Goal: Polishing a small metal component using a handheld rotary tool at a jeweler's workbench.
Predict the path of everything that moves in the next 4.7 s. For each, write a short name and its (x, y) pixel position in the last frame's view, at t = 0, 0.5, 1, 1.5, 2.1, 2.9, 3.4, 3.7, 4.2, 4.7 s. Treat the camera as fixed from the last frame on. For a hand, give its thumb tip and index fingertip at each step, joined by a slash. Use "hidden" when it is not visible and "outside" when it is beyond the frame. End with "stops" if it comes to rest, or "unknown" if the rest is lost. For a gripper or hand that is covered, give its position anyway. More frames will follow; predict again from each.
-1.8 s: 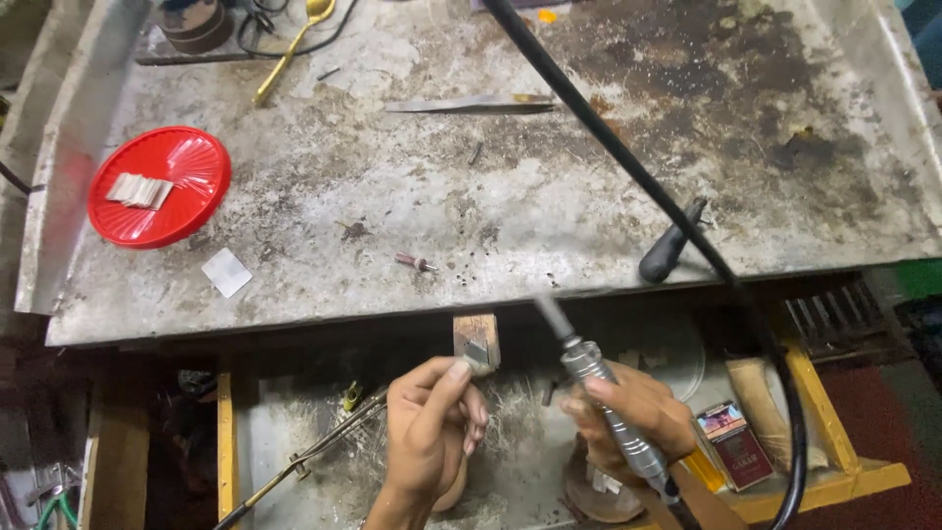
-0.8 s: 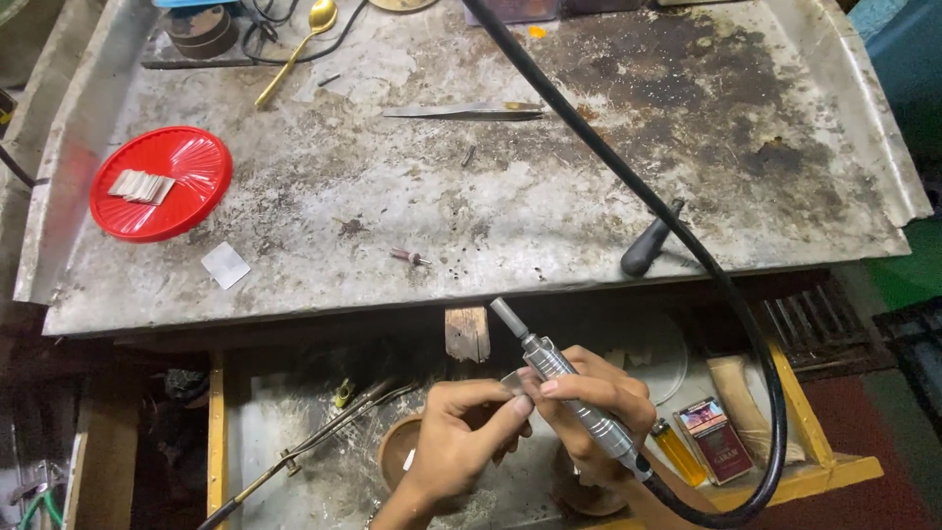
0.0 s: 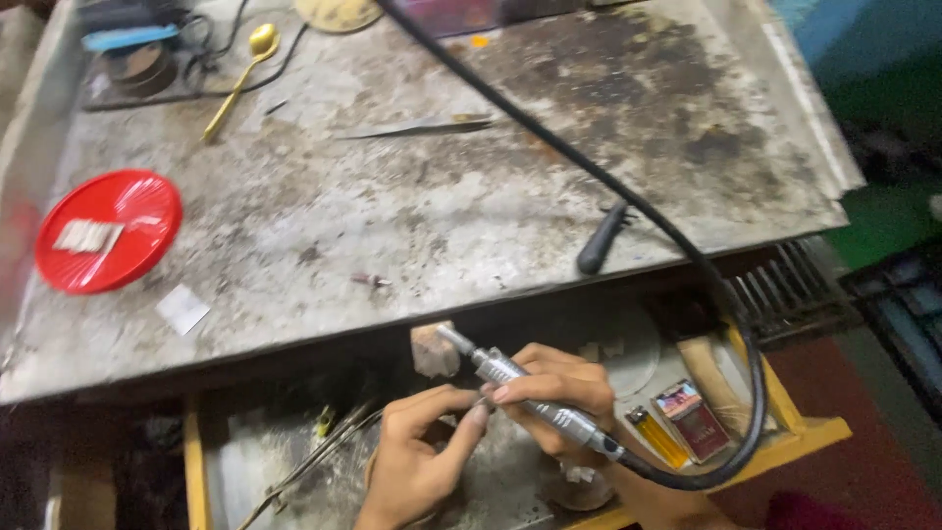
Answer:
silver rotary tool handpiece: (539, 397) (554, 392) (541, 414) (534, 423) (529, 427) (534, 427) (528, 430) (535, 422) (534, 424) (560, 412)
small square metal plate: (486, 397) (459, 373) (452, 368) stops
left hand: (487, 409)/(490, 411) (456, 384)/(466, 396) (451, 373)/(464, 388) (446, 376)/(463, 379) (446, 378)/(460, 383) (445, 378)/(461, 379) (443, 378)/(463, 384) (445, 380)/(463, 379) (443, 384)/(460, 376) (443, 372)/(459, 391)
right hand: (490, 400)/(495, 398) (507, 398)/(514, 385) (512, 415)/(509, 375) (499, 427)/(499, 389) (499, 440)/(499, 394) (504, 445)/(503, 396) (493, 444)/(494, 397) (501, 435)/(503, 389) (502, 443)/(501, 392) (530, 419)/(534, 384)

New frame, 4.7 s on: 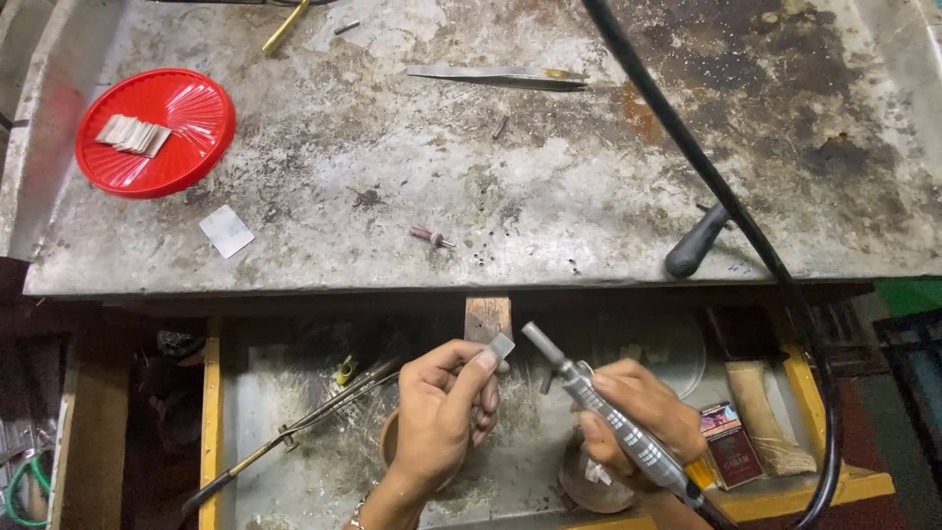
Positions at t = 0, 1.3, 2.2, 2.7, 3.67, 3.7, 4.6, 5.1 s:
silver rotary tool handpiece: (618, 421) (589, 429) (584, 427) (588, 425) (584, 432) (581, 433) (617, 434) (605, 421)
right hand: (581, 421)/(594, 386) (548, 423)/(558, 384) (541, 424)/(551, 388) (555, 437)/(561, 384) (538, 423)/(553, 388) (535, 424)/(550, 390) (576, 427)/(591, 404) (565, 423)/(577, 377)

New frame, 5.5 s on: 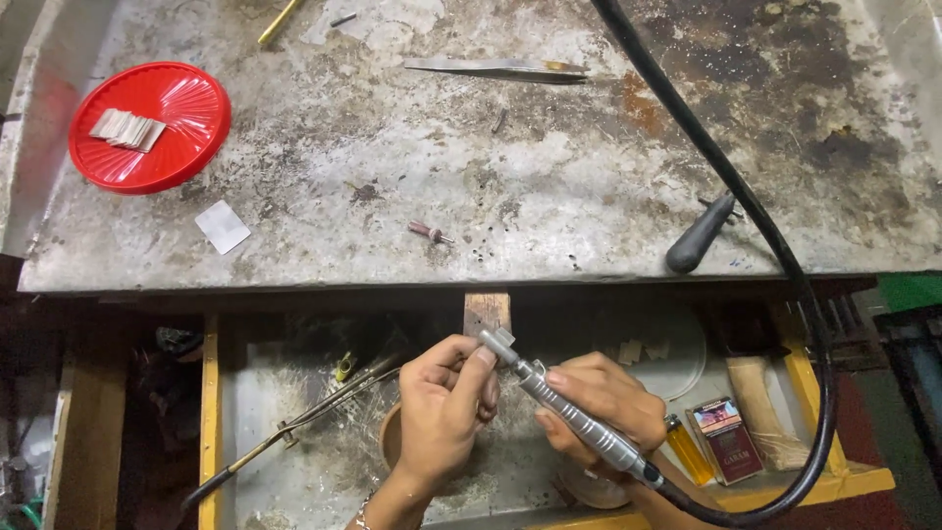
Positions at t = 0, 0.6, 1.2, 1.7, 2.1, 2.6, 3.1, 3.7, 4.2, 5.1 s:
silver rotary tool handpiece: (581, 418) (574, 414) (579, 412) (572, 417) (575, 418) (580, 417) (612, 429) (583, 423) (619, 410) (607, 425)
right hand: (536, 409)/(548, 377) (531, 401)/(545, 376) (535, 406)/(550, 374) (532, 408)/(543, 380) (532, 409)/(545, 379) (540, 415)/(551, 383) (570, 421)/(589, 393) (538, 425)/(555, 389) (584, 392)/(600, 372) (567, 421)/(578, 377)

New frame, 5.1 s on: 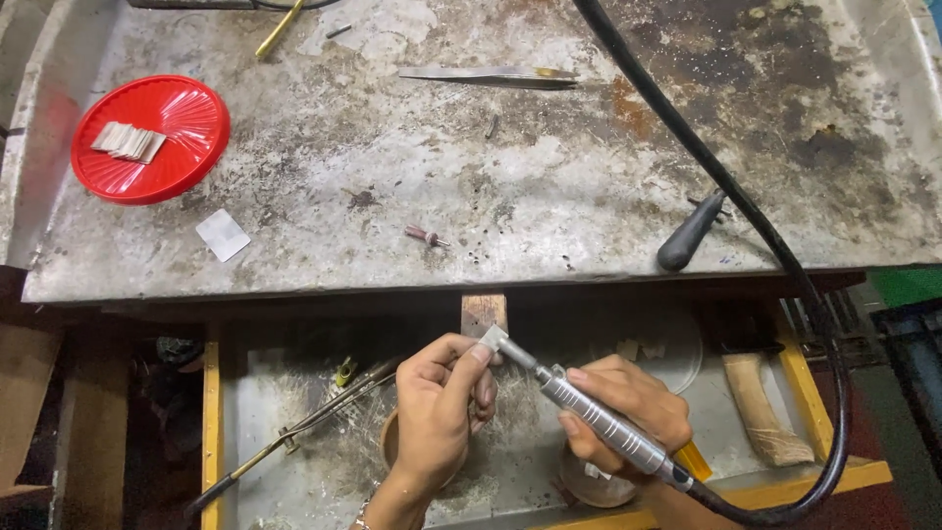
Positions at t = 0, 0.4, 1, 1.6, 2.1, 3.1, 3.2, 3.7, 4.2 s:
silver rotary tool handpiece: (602, 421) (609, 417) (601, 422) (598, 421) (579, 413) (571, 413) (577, 410) (570, 416) (567, 417)
right hand: (563, 418)/(573, 375) (570, 431)/(581, 374) (563, 417)/(573, 376) (557, 428)/(567, 378) (541, 397)/(553, 366) (534, 407)/(544, 370) (539, 403)/(549, 366) (531, 407)/(546, 376) (531, 395)/(544, 369)

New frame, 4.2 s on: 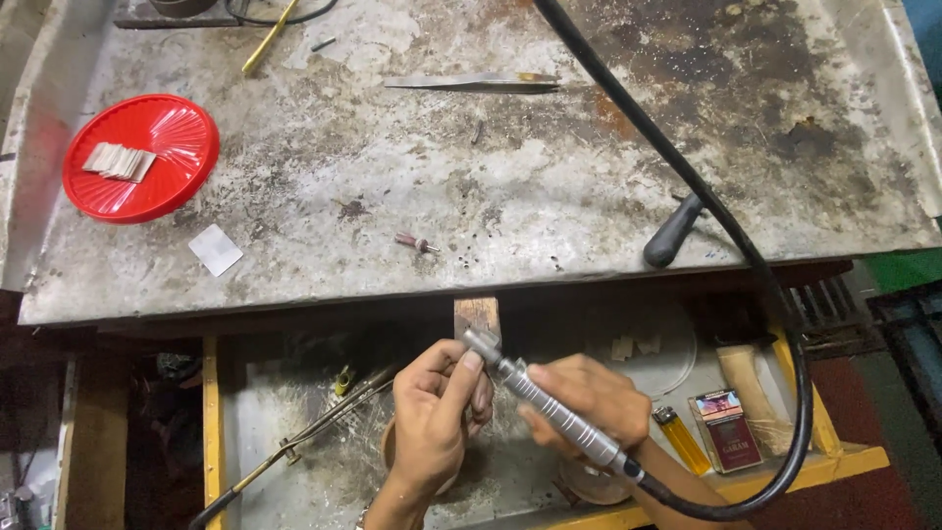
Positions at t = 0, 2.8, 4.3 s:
silver rotary tool handpiece: (559, 415) (492, 405) (501, 398)
small square metal plate: (484, 346) (487, 391) (488, 387)
left hand: (478, 356)/(488, 375) (483, 394)/(505, 397) (488, 393)/(509, 399)

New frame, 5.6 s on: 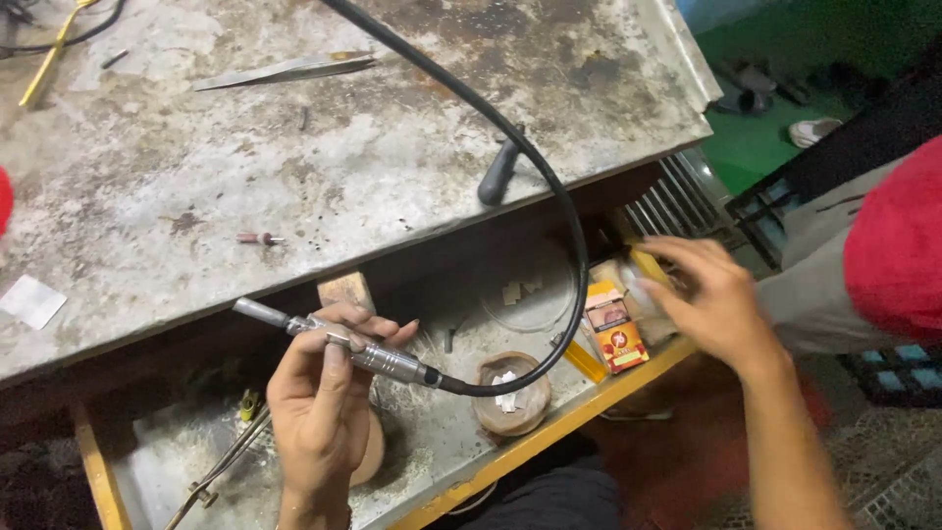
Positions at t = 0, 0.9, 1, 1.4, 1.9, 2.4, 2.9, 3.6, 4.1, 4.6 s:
silver rotary tool handpiece: (361, 349) (439, 322) (512, 266) (480, 301) (433, 336) (435, 343) (441, 350) (442, 357) stops
small square metal plate: (339, 340) (387, 357) (343, 330) (358, 299) (351, 302) stops
orange cigarette pack: (615, 328) (592, 318) stops
left hand: (339, 349)/(359, 348) (375, 366)/(395, 359) (329, 338)/(349, 347) (352, 308)/(374, 325) (342, 308)/(362, 324) (341, 308)/(360, 326) (338, 312)/(362, 321) stops
right hand: (643, 289)/(645, 244) (420, 333)/(400, 301) (482, 276)/(475, 220) (442, 306)/(451, 286) (394, 338)/(396, 304) (396, 342)/(397, 311) (401, 345)/(401, 321) (399, 354)/(400, 326) stops

